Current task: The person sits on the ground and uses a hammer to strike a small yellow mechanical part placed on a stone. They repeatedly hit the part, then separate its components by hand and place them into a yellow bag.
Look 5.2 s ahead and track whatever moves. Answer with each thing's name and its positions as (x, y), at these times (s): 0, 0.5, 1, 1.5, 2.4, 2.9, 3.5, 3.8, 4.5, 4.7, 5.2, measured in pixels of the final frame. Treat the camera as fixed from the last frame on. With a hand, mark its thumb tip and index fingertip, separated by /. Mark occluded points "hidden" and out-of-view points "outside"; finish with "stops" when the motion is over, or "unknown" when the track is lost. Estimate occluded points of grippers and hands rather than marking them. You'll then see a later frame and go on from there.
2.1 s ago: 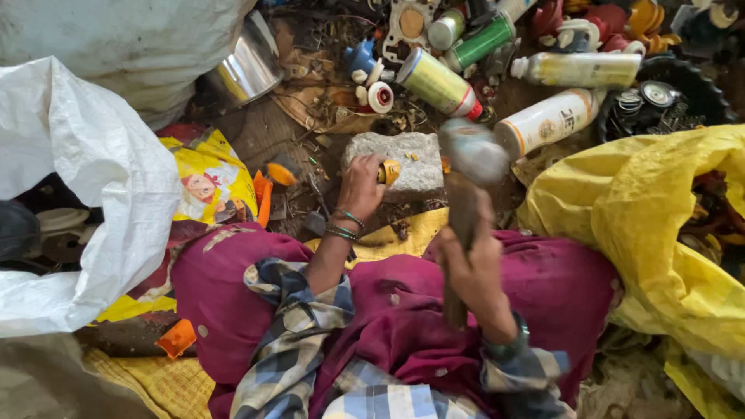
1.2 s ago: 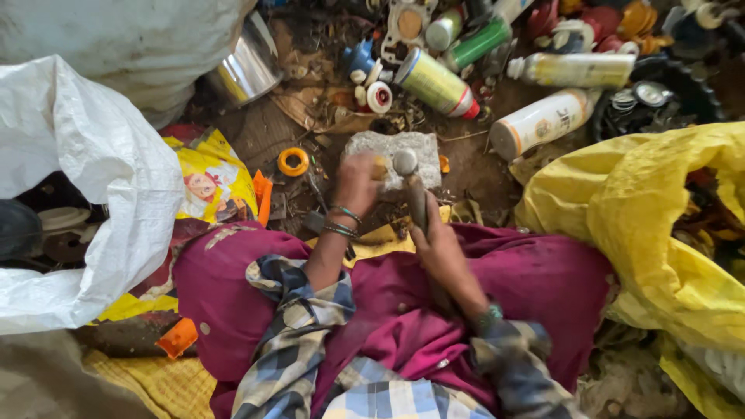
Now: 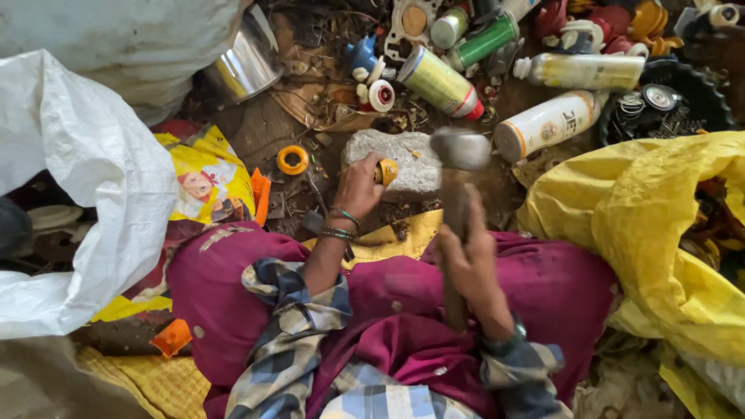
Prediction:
wooden-handled hammer: (456, 207) (423, 219) (420, 218) (437, 210) (425, 216) (465, 225) (431, 247) (429, 236) stops
small yellow plastic and metal part: (387, 171) (387, 177) (388, 173) (388, 175) (386, 172) (381, 170) (353, 138) stops
left hand: (384, 186)/(381, 164) (383, 188)/(382, 164) (386, 188)/(384, 163) (386, 188)/(383, 165) (387, 189)/(378, 168) (385, 186)/(377, 154) (360, 139)/(356, 135) (358, 136)/(358, 135) (364, 140)/(365, 140) (366, 141)/(365, 141) (360, 138)/(359, 136)
right hand: (447, 234)/(469, 192) (413, 231)/(433, 191) (414, 234)/(434, 193) (426, 240)/(451, 202) (415, 229)/(425, 202) (463, 214)/(462, 205) (451, 208)/(464, 183) (429, 146)/(422, 137) (432, 133)/(427, 131) (420, 136)/(415, 128) (405, 139)/(405, 132)

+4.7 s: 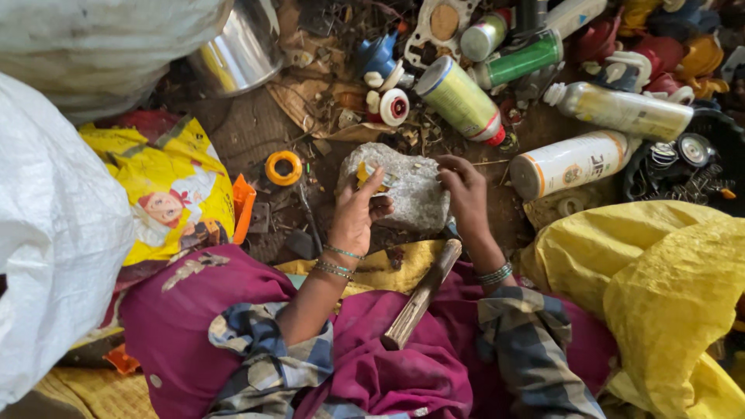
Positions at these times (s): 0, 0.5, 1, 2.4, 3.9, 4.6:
small yellow plastic and metal part: (370, 178) (366, 173) (352, 166) (374, 168) (413, 208) (429, 200)
left hand: (380, 174)/(378, 169) (373, 170)/(371, 164) (364, 162)/(358, 156) (389, 169)/(379, 162) (389, 177)/(405, 168) (424, 183)/(431, 187)
right hand: (442, 171)/(438, 159) (425, 172)/(426, 165) (454, 176)/(448, 173) (703, 284)/(709, 262) (442, 200)/(436, 189) (442, 203)/(440, 185)

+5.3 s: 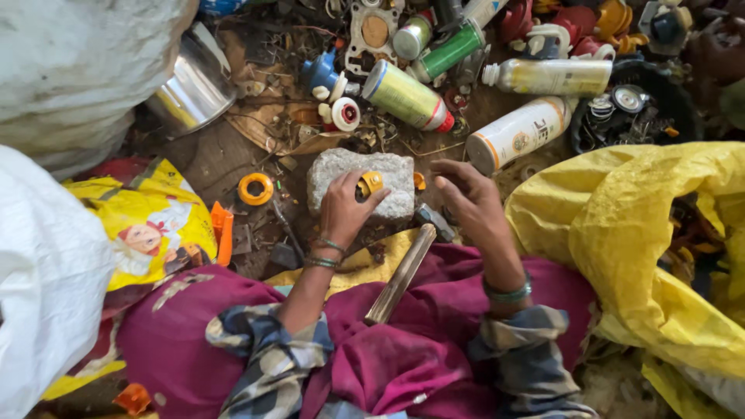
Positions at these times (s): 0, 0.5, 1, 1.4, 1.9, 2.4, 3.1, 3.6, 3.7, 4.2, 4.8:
wooden-handled hammer: (407, 263) (407, 263) (404, 263) (404, 263) (401, 262) (416, 257) (440, 254) (405, 238) (405, 239) (400, 248) (404, 247)
left hand: (389, 191)/(365, 173) (392, 198)/(377, 165) (389, 194)/(368, 164) (384, 202)/(368, 166) (386, 204)/(374, 169) (384, 205)/(367, 171) (385, 205)/(362, 167) (383, 204)/(367, 172) (382, 205)/(365, 171) stops
right hand: (439, 180)/(434, 167) (437, 221)/(438, 207) (429, 230)/(438, 220) (429, 244)/(429, 238) (417, 240)/(405, 243) (427, 227)/(418, 235) (430, 243)/(429, 233) (393, 255)/(413, 202) (393, 256)/(415, 204) (394, 253)/(414, 210) (406, 251)/(429, 208)

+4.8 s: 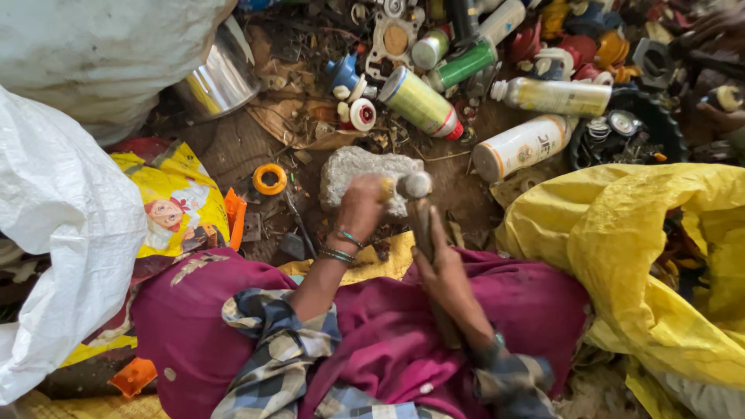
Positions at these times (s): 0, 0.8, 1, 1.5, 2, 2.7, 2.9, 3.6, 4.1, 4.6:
wooden-handled hammer: (425, 239) (439, 239) (509, 244) (485, 232) (446, 230) (464, 237) (523, 227) (450, 249) (409, 251) (409, 251)
small yellow plastic and metal part: (387, 186) (393, 187) (393, 188) (390, 189) (392, 189) (386, 189) (387, 192) (374, 186) (412, 185) (421, 187)
left hand: (392, 206)/(380, 180) (395, 206)/(385, 179) (396, 207)/(386, 177) (395, 207)/(384, 179) (396, 204)/(385, 173) (392, 209)/(378, 190) (394, 208)/(383, 177) (390, 198)/(377, 169) (416, 208)/(411, 170) (415, 192)/(413, 173)
right hand: (424, 245)/(449, 204) (433, 252)/(465, 206) (472, 274)/(494, 247) (468, 260)/(496, 222) (435, 242)/(464, 196) (453, 252)/(486, 211) (492, 253)/(524, 216) (448, 231)/(446, 222) (462, 214)/(465, 192) (437, 191)/(425, 181)

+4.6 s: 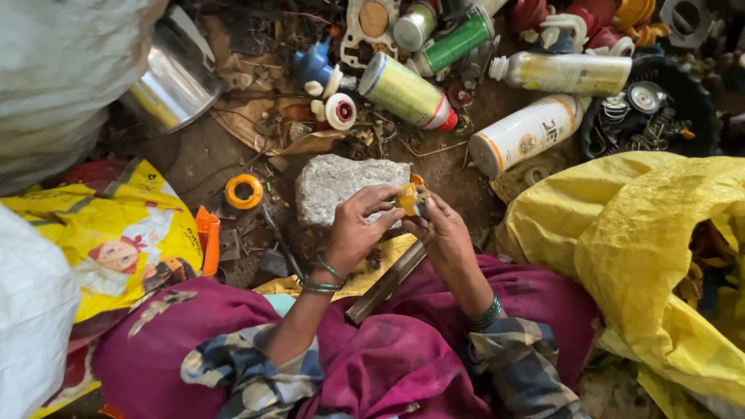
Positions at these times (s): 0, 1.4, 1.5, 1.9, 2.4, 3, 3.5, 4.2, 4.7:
small yellow plastic and metal part: (412, 200) (403, 208) (404, 208) (404, 212) (399, 211) (405, 205) (397, 210) (410, 204) (405, 210)
left hand: (402, 211)/(400, 189) (389, 198)/(386, 197) (391, 200)/(388, 196) (389, 200)/(388, 198) (384, 201)/(378, 200) (381, 207)/(378, 201) (377, 214)/(373, 204) (387, 209)/(390, 198) (388, 207)/(388, 200)
right hand: (432, 201)/(418, 188) (418, 209)/(412, 197) (418, 208)/(412, 198) (417, 212)/(414, 201) (411, 212)/(412, 201) (404, 210)/(414, 195) (404, 211)/(412, 190) (416, 204)/(415, 189) (411, 209)/(410, 194)

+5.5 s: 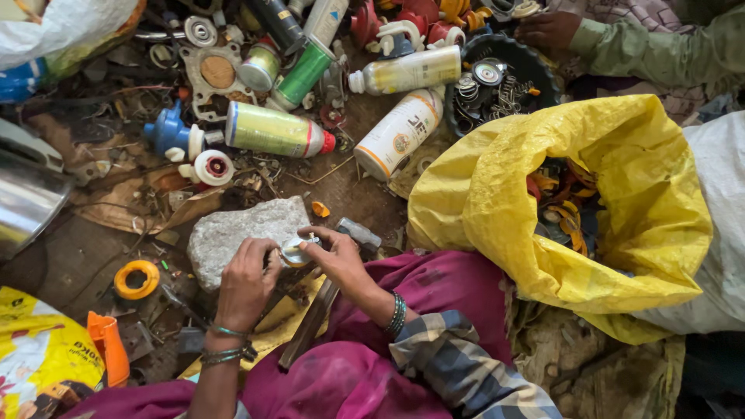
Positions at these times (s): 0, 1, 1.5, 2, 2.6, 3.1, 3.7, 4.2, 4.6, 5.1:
small yellow plastic and metal part: (296, 250) (277, 236) (275, 241) (299, 254) stops
left hand: (277, 254)/(272, 246) (306, 250)/(259, 217) (287, 255)/(263, 226) (299, 262)/(295, 247) (297, 260)/(291, 250) (299, 259)/(292, 253) (298, 257)/(291, 250) (296, 257)/(291, 249) (297, 258)/(284, 239) (294, 254)/(281, 232)
right hand: (303, 245)/(298, 234) (331, 240)/(298, 229) (326, 234)/(305, 226) (317, 238)/(305, 231) (309, 241)/(305, 231) (305, 244)/(299, 233) (308, 243)/(304, 231) (314, 236)/(304, 231) (312, 237)/(296, 236) (307, 241)/(297, 232)

